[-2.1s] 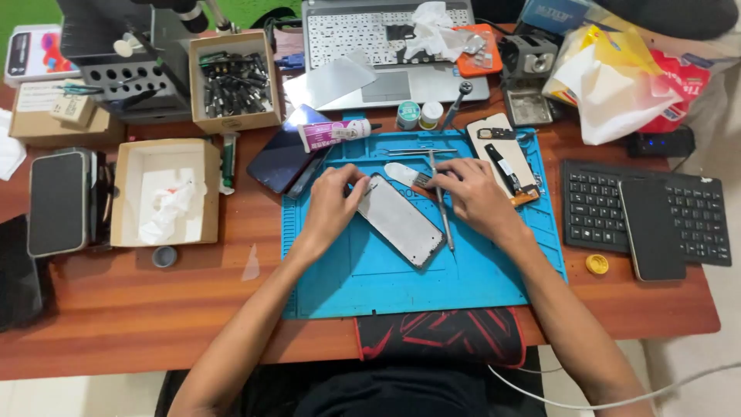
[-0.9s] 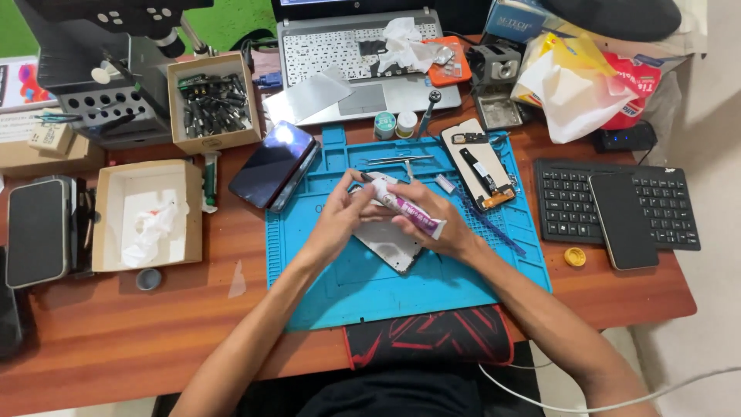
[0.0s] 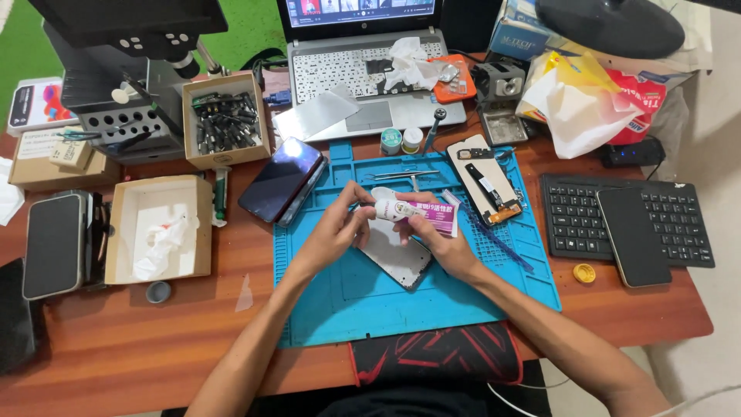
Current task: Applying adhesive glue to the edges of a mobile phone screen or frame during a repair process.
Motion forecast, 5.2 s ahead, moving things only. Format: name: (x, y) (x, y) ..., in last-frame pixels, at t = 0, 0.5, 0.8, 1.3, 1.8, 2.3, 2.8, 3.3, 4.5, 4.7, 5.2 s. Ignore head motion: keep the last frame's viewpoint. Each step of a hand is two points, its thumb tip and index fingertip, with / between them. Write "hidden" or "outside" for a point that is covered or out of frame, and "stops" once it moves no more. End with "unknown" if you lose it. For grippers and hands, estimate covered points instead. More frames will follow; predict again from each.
white and purple glue tube: (416, 214) (413, 216) (407, 233) (416, 226) (411, 219) (400, 222) (440, 202) (418, 226) (407, 228) stops
phone frame with silver plate: (393, 248) (393, 248) (393, 248) (393, 248) (393, 248) (379, 245) (387, 239) (364, 259) stops
small black glue cap: (366, 205) (363, 208) (358, 214) hidden hidden hidden (332, 199) stops
left hand: (367, 207)/(373, 210) (366, 204)/(371, 216) (353, 189)/(343, 242) (356, 194)/(353, 222) (339, 196)/(341, 184) (363, 224)/(345, 216) (383, 213)/(375, 209) (349, 202)/(387, 207) (369, 204)/(395, 218) stops
right hand: (412, 219)/(399, 196) (410, 227)/(396, 198) (397, 245)/(386, 222) (410, 236)/(401, 210) (397, 236)/(389, 221) (386, 246)/(380, 226) (447, 218)/(431, 192) (420, 228)/(409, 212) (403, 219)/(394, 210) stops

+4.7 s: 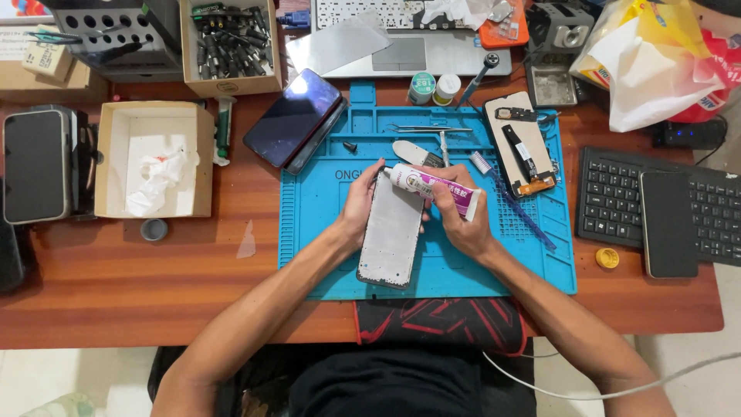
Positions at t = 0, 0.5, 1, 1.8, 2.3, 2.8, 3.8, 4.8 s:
left hand: (394, 158)/(421, 176) (395, 157)/(420, 177) (391, 155)/(420, 179) (385, 160)/(425, 176) (384, 161)/(424, 174) (382, 162)/(425, 175) (385, 157)/(430, 172) (378, 162)/(424, 173)
right hand: (433, 180)/(420, 168) (430, 182)/(418, 171) (431, 178)/(418, 168) (431, 181)/(419, 169) (433, 186)/(422, 177) (427, 189)/(416, 182) (423, 189)/(409, 182) (428, 188)/(417, 179)

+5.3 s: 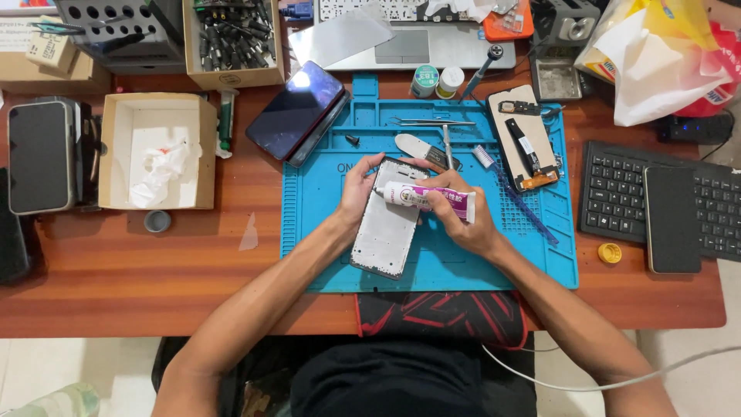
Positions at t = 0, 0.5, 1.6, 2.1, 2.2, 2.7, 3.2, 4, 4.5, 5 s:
white and purple glue tube: (428, 199) (426, 202) (425, 202) (426, 201) (424, 204) (421, 210) (422, 207) (418, 217) (417, 215) (425, 209)
left hand: (392, 143)/(421, 164) (392, 143)/(420, 163) (391, 142)/(420, 164) (392, 142)/(420, 164) (393, 142)/(421, 163) (390, 144)/(417, 165) (391, 143)/(419, 164) (383, 150)/(406, 169) (386, 146)/(416, 158) (376, 155)/(401, 167)
right hand: (424, 192)/(413, 182) (423, 191)/(411, 184) (428, 198)/(417, 191) (426, 194)/(413, 186) (425, 198)/(413, 191) (422, 203)/(409, 196) (424, 203)/(412, 196) (422, 211)/(409, 204) (421, 210)/(409, 203) (426, 204)/(413, 195)

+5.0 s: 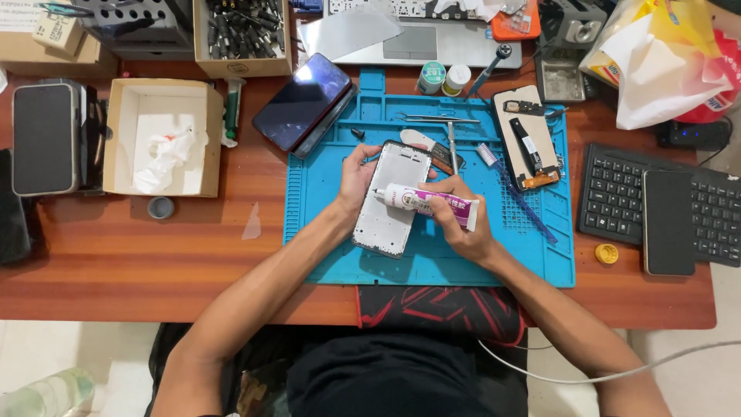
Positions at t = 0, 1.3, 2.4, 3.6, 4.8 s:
white and purple glue tube: (430, 204) (425, 203) (424, 198) (419, 209) (526, 127)
phone frame with silver plate: (393, 199) (397, 188) (398, 178) (399, 178) (438, 163)
left hand: (382, 150)/(406, 162) (390, 135)/(419, 143) (393, 129)/(419, 136) (383, 129)/(427, 126) (378, 109)/(420, 141)
right hand: (431, 199)/(418, 190) (421, 195)/(411, 188) (426, 194)/(417, 188) (423, 205)/(412, 199) (476, 142)/(531, 111)

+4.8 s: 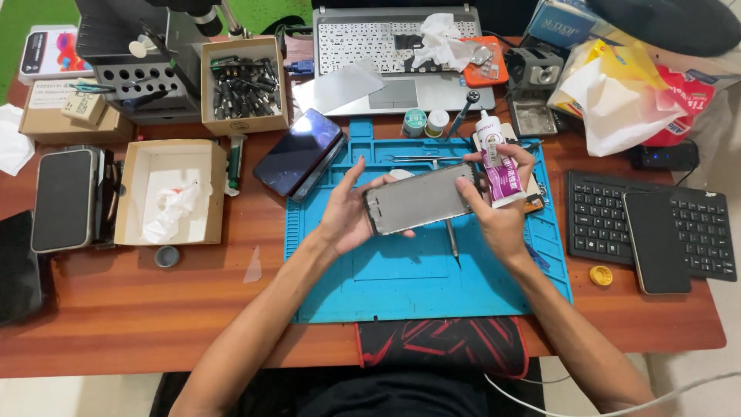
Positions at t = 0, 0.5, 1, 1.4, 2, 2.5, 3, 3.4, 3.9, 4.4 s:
white and purple glue tube: (498, 162) (471, 169) (485, 162) (439, 189) (441, 201) (413, 224) (415, 221) (395, 216) (404, 212) (415, 225)
phone frame with silver plate: (421, 199) (410, 231) (415, 166) (383, 183) (396, 201) (405, 205) stops
left hand: (363, 155)/(404, 181) (400, 196)/(431, 210) (337, 146)/(381, 148) (341, 150)/(388, 147) (397, 166)/(428, 187) (408, 177)/(424, 197) (406, 176)/(422, 199) (405, 179)/(417, 187) (406, 178)/(413, 196) (405, 172)/(422, 198)
right hand: (456, 178)/(501, 148) (450, 184)/(466, 154) (444, 187)/(482, 148) (413, 227)/(434, 174) (433, 212)/(442, 187) (415, 227)/(411, 209) (416, 225)/(414, 208) (398, 235)/(391, 222) (398, 232)/(409, 199) (422, 227)/(418, 213)

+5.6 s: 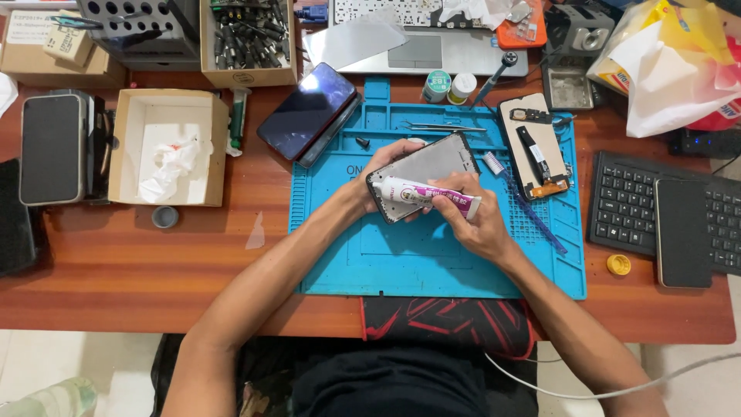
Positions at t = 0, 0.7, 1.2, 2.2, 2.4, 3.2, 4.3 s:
white and purple glue tube: (430, 197) (427, 194) (427, 194) (445, 182) (443, 181) (440, 184) (435, 189)
phone frame with silver plate: (423, 176) (423, 175) (423, 172) (416, 162) stops
left hand: (425, 145)/(440, 173) (424, 143)/(437, 171) (423, 142)/(434, 165) (409, 137)/(433, 156) stops
right hand: (436, 196)/(432, 185) (434, 196)/(430, 184) (435, 193)/(434, 183) (447, 183)/(449, 177) (446, 183)/(448, 176) (444, 184)/(445, 179) (439, 188)/(439, 182)

